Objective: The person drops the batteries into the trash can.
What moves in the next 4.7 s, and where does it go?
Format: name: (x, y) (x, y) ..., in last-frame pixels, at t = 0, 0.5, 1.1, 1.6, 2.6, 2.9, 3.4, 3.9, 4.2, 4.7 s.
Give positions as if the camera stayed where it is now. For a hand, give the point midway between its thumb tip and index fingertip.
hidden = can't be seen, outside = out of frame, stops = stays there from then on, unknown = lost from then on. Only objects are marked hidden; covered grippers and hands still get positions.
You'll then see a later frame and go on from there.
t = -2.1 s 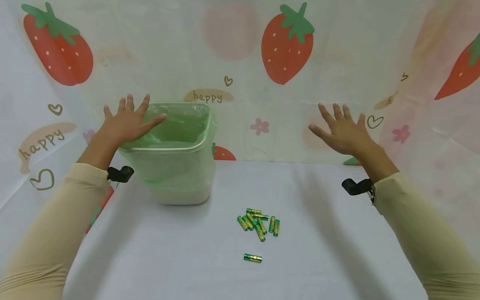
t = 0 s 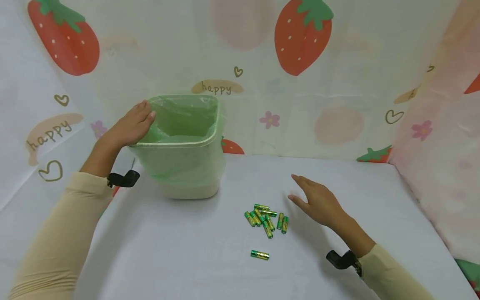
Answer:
green and gold battery: (285, 225) (285, 225) (285, 225) (283, 225) (290, 224) (292, 221) (294, 206) (290, 188) (284, 179) (274, 164)
right hand: (285, 184) (284, 207) (285, 219) (283, 220) (285, 222) (286, 218) (285, 203) (280, 187) (274, 178) (266, 165)

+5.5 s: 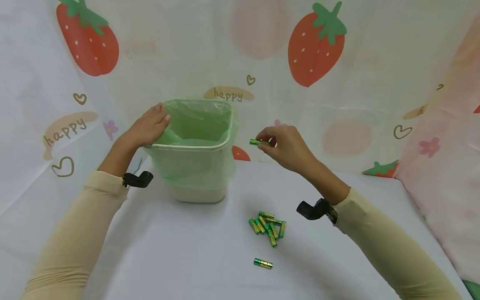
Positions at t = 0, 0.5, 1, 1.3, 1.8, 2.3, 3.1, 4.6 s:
green and gold battery: (259, 142) (243, 127) (221, 120) (212, 120) (200, 119) hidden hidden hidden
right hand: (253, 145) (239, 130) (219, 124) (210, 123) (199, 122) (196, 122) (235, 127) (273, 194)

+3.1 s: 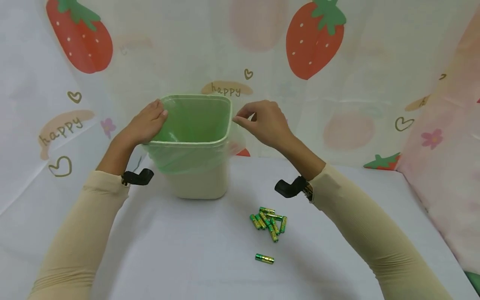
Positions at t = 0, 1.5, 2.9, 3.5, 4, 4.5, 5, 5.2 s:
green and gold battery: (283, 225) (283, 225) (284, 225) (283, 225) (285, 225) (285, 219) (286, 209) (285, 198)
right hand: (233, 123) (273, 190) (279, 218) (279, 221) (280, 222) (280, 218) (280, 208) (280, 199)

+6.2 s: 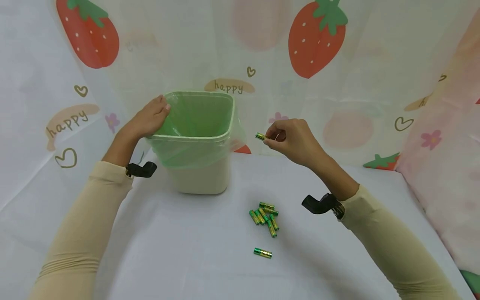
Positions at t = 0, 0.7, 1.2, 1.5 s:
green and gold battery: (263, 137) (238, 117) (222, 114) (218, 115)
right hand: (261, 144) (238, 122) (222, 119) (218, 119)

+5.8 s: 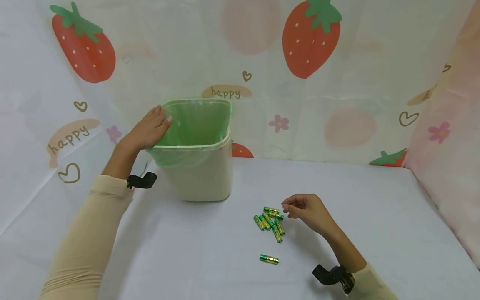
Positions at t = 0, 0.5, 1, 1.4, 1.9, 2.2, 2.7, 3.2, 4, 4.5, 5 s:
green and gold battery: (280, 227) (280, 227) (280, 227) (280, 227) (282, 228) (282, 228) (283, 228) (284, 226) (285, 219) (282, 209) (275, 195)
right hand: (276, 203) (277, 210) (274, 217) (273, 219) (276, 223) (279, 224) (279, 224) (280, 222) (278, 217) (275, 207) (269, 195)

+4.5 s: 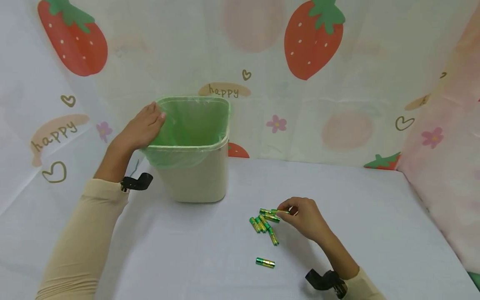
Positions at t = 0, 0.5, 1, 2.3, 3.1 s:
green and gold battery: (280, 212) (274, 199) (267, 179) (227, 123) (204, 118)
right hand: (272, 209) (267, 197) (259, 180) (224, 126) (200, 119)

